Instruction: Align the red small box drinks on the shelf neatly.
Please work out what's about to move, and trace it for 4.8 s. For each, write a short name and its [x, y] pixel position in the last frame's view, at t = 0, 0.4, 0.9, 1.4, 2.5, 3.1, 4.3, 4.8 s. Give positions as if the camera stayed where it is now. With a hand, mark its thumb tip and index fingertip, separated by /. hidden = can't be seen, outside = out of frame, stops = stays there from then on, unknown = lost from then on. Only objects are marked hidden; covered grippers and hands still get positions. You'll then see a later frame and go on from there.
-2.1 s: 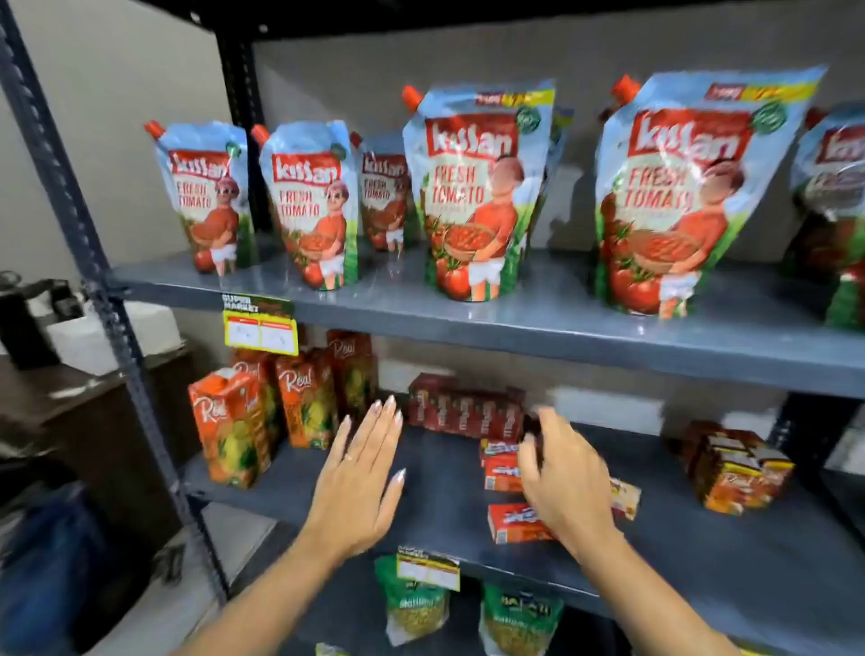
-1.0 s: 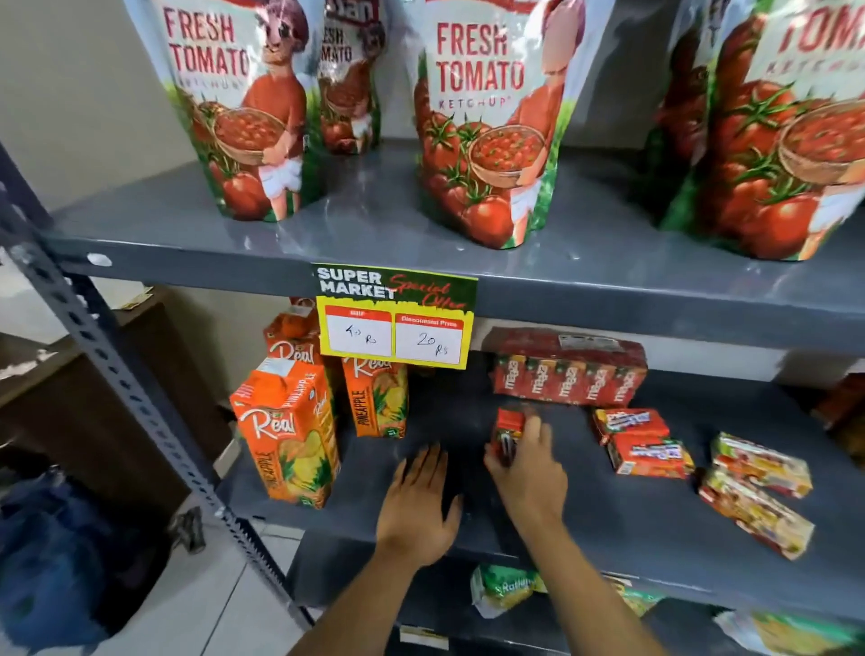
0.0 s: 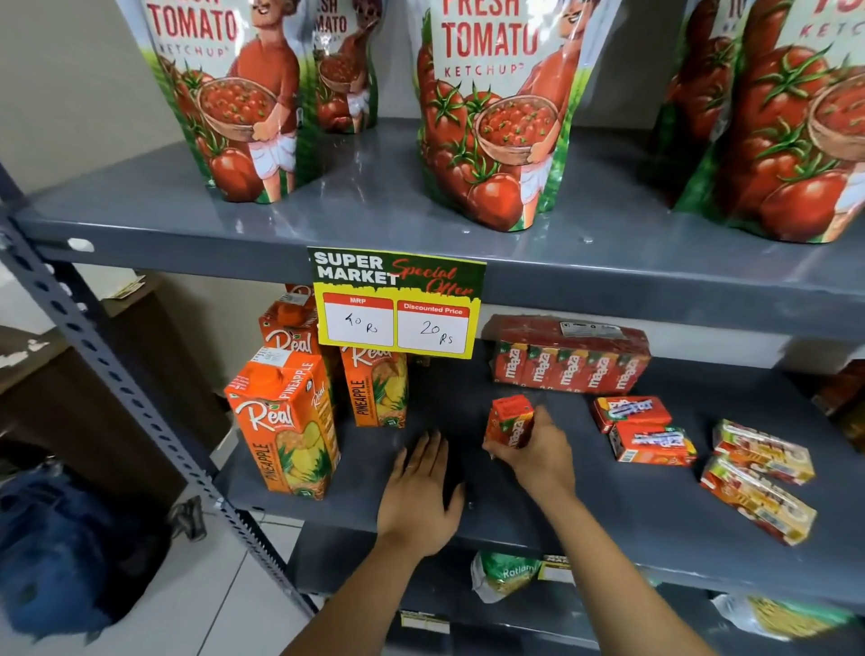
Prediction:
small red Maaza drink box: [653, 445] [653, 445] [633, 445] [585, 433] [557, 431] [549, 431] stops
small red Maaza drink box: [631, 413] [631, 413] [631, 413] [631, 413] [631, 413] [631, 413] [600, 430] [601, 438]
right hand: [483, 445]/[518, 421] [481, 432]/[535, 423] [594, 460]/[648, 428] [567, 470]/[603, 394] [546, 458]/[558, 409] [530, 479]/[587, 419] [567, 450]/[611, 426] [581, 470]/[596, 417]

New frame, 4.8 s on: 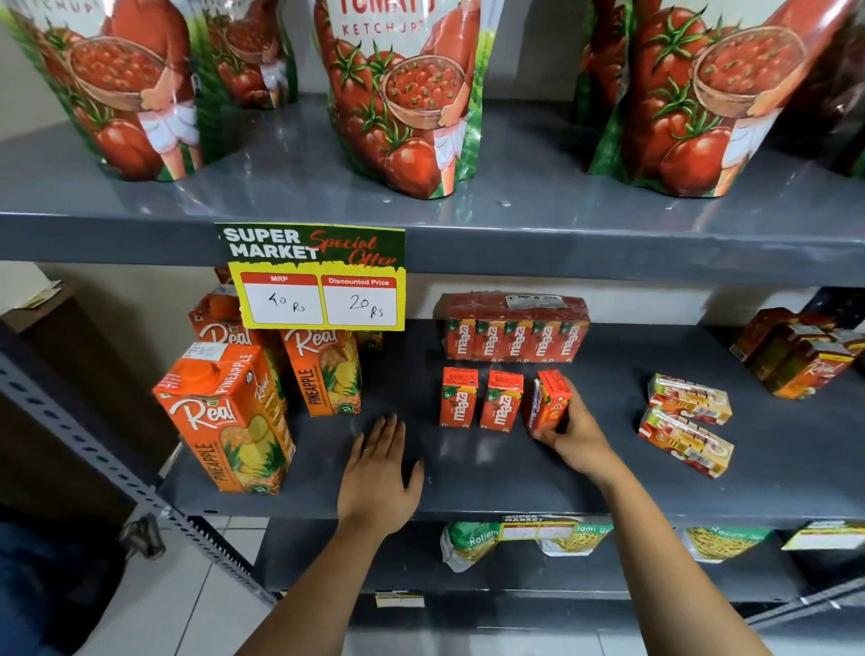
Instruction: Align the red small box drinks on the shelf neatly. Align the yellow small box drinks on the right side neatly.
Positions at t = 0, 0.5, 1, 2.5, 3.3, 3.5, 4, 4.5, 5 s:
small yellow Real juice box: [685, 441] [685, 441] [677, 434] [822, 425] [846, 428] stops
small yellow Real juice box: [689, 399] [689, 399] [689, 399] [689, 399] [689, 399] [689, 399] [681, 396] outside outside
left hand: [419, 456]/[397, 415] [417, 457]/[396, 417] [529, 475]/[541, 446] [678, 451]/[645, 412] stops
right hand: [532, 433]/[543, 383] [515, 424]/[562, 408] [671, 454]/[685, 428] [806, 443]/[820, 407] [801, 444]/[853, 439] [811, 449]/[863, 414] [703, 406]/[703, 363] [860, 350]/outside [851, 445]/outside

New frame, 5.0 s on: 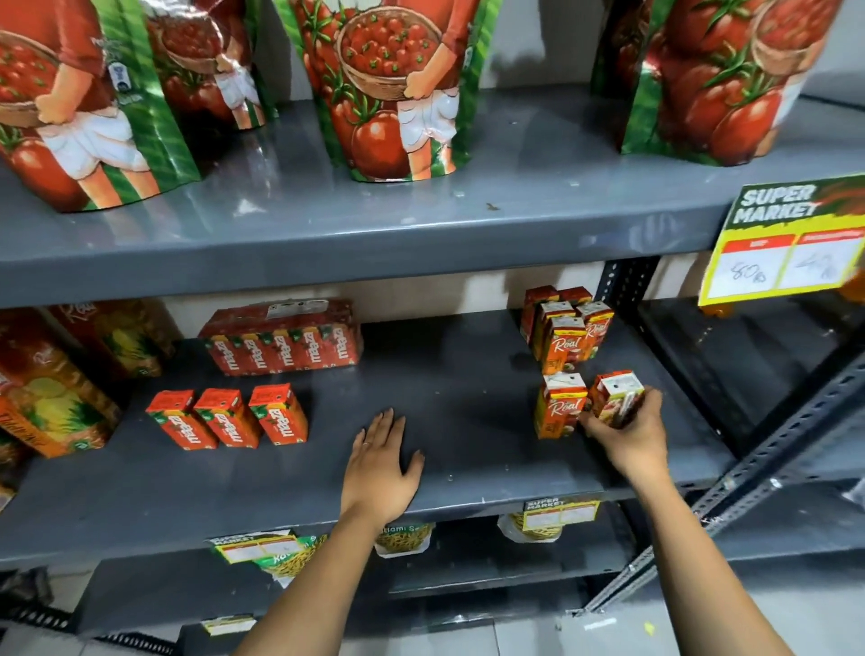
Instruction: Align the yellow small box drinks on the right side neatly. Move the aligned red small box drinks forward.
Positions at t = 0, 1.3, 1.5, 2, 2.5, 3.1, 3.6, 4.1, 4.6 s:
small red Maaza drink box: [181, 419] [181, 419] [181, 419] [181, 419] [181, 419] [181, 419] [204, 418] [213, 455] [203, 495]
small red Maaza drink box: [228, 418] [228, 418] [228, 418] [228, 418] [228, 418] [228, 418] [232, 416] [243, 453] [237, 491]
small red Maaza drink box: [278, 413] [278, 413] [278, 413] [278, 413] [278, 413] [278, 413] [266, 413] [281, 450] [277, 486]
small yellow Real juice box: [561, 404] [561, 404] [561, 403] [550, 440] [552, 460] [564, 461] stops
small yellow Real juice box: [615, 398] [608, 400] [600, 400] [594, 438] [602, 456] [577, 450] hidden hidden hidden
left hand: [418, 447]/[399, 410] [515, 474]/[523, 396] [541, 469]/[540, 387] [538, 515]/[536, 427] [536, 532]/[523, 443] [128, 460]/[95, 437] [167, 394]/[207, 397] [164, 437]/[191, 431] [156, 480]/[178, 473]
right hand: [581, 419]/[621, 397] [596, 443]/[614, 370] [591, 449]/[607, 370] [586, 493]/[600, 406] [586, 518]/[621, 424] [356, 425]/[351, 425] [257, 390]/[259, 392] [269, 426]/[299, 416] [272, 464]/[259, 470]

